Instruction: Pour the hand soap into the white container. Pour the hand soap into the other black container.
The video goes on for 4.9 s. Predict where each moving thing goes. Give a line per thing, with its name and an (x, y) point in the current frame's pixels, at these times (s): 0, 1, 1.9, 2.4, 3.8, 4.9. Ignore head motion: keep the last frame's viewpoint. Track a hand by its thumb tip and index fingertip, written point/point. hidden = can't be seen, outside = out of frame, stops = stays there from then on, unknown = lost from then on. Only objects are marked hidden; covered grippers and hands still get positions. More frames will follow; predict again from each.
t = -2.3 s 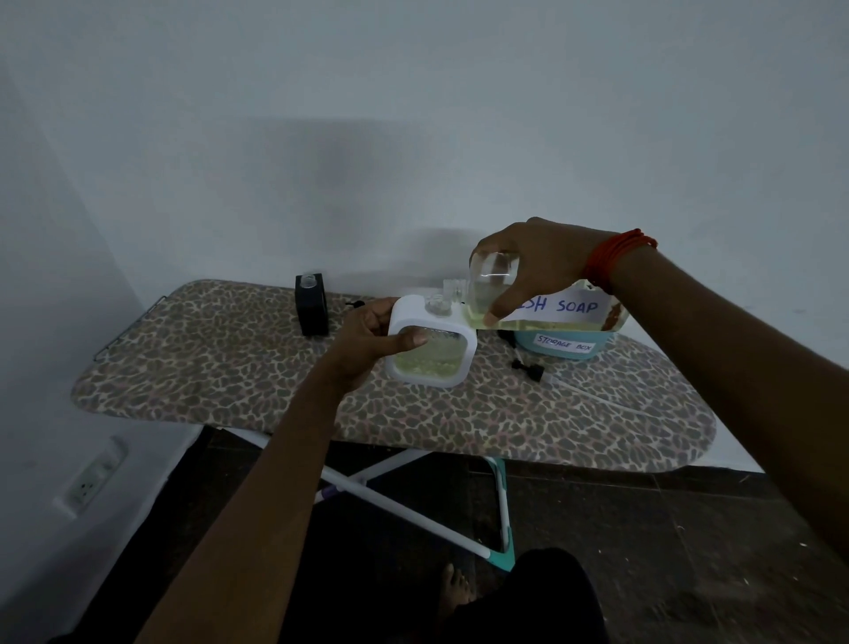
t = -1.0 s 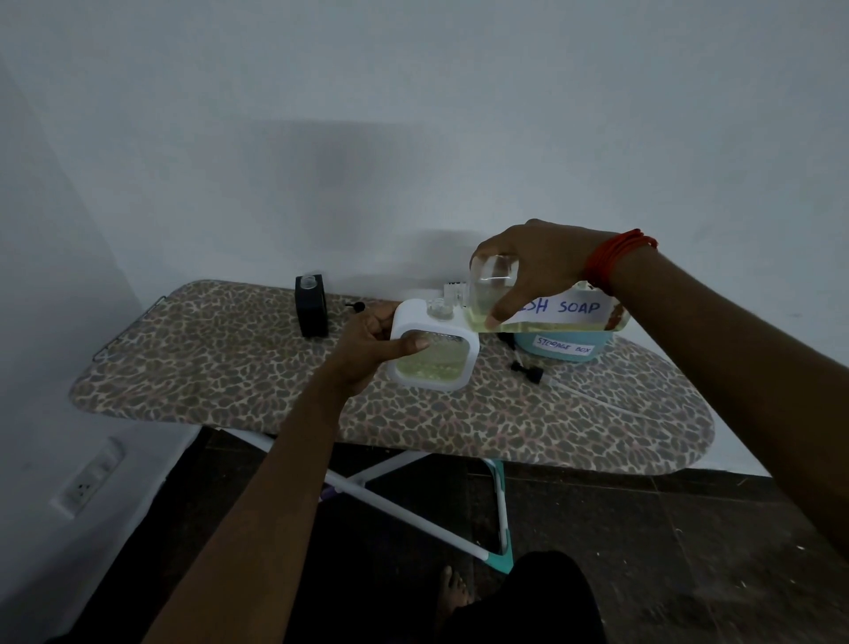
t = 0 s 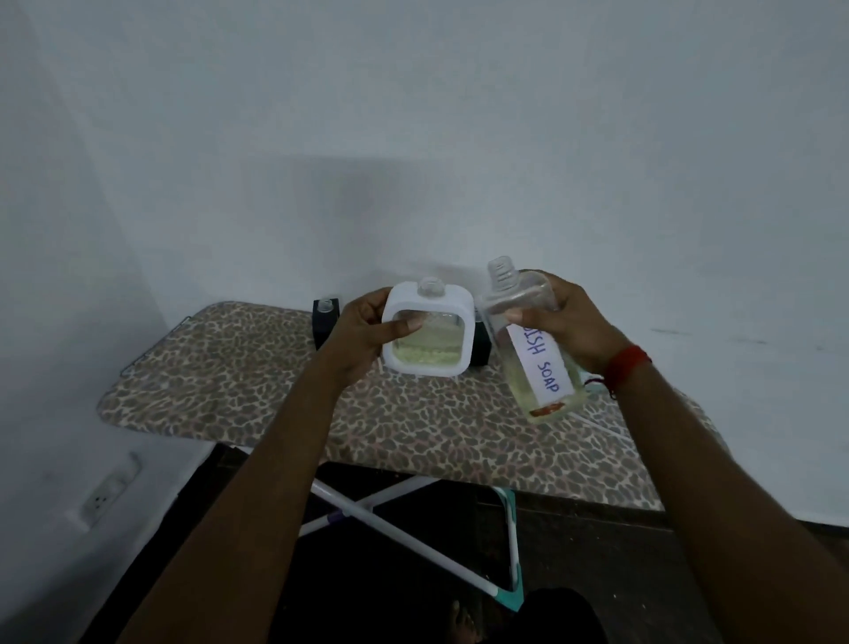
clear bottle labeled dish soap: (531, 345) (555, 307) (507, 365) (494, 388) stops
white square soap dispenser: (428, 331) (446, 328) (408, 349) (402, 384) (426, 320) (415, 317)
black square soap dispenser: (482, 345) (482, 345) (482, 345) (482, 345) (482, 345) (481, 307)
left hand: (416, 320)/(418, 291) (432, 312)/(437, 282) (399, 345)/(385, 324) (397, 386)/(377, 370) (445, 326)/(420, 320) (476, 309)/(469, 312)
right hand: (509, 317)/(504, 288) (572, 261)/(568, 232) (500, 354)/(517, 319) (491, 386)/(506, 351) stops

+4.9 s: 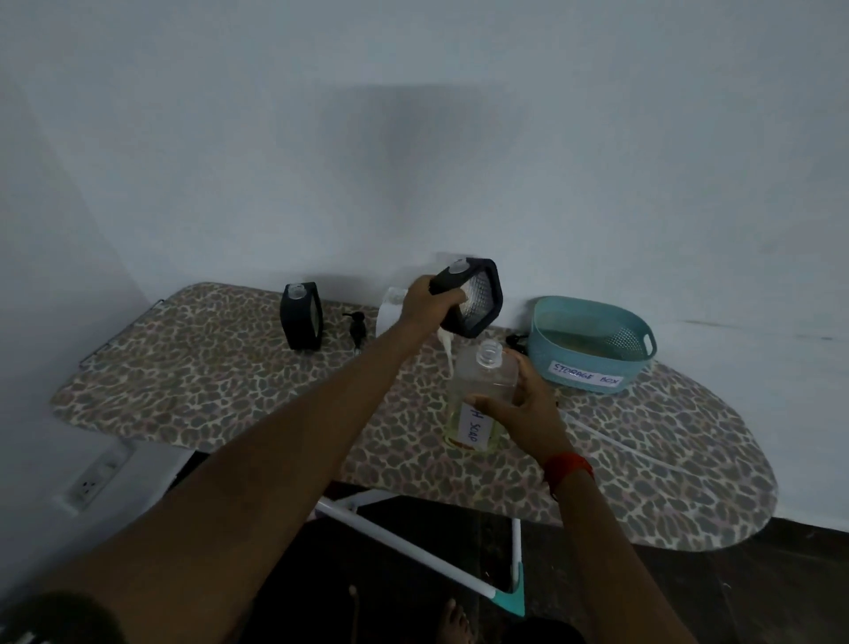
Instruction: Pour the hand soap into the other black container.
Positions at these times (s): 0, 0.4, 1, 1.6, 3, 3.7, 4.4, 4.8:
clear bottle labeled dish soap: (480, 398) (478, 397) (541, 252) (508, 375) (522, 371) (521, 358) (524, 354) (527, 348)
black square soap dispenser: (467, 296) (372, 347) (360, 345) (360, 383) (368, 403) (373, 400) (383, 396) (381, 398)
left hand: (464, 298)/(456, 301) (356, 331)/(359, 316) (347, 332)/(352, 295) (345, 374)/(352, 331) (355, 392)/(362, 354) (354, 391)/(368, 346) stops
right hand: (472, 395)/(490, 351) (473, 383)/(490, 346) (526, 172)/(554, 113) (423, 366)/(424, 289) (431, 394)/(426, 312) (430, 391)/(419, 320) (433, 390)/(420, 318) (433, 387)/(421, 307)

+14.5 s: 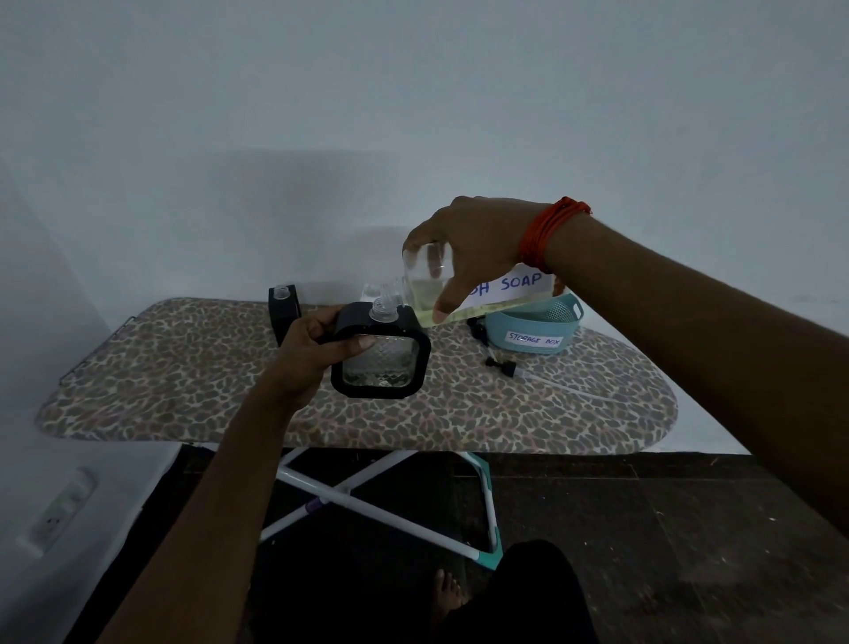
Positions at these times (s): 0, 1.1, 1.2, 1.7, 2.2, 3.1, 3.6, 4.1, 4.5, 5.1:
clear bottle labeled dish soap: (480, 275) (479, 272) (479, 272) (478, 271) (479, 271) (476, 269) (476, 264) (476, 261) stops

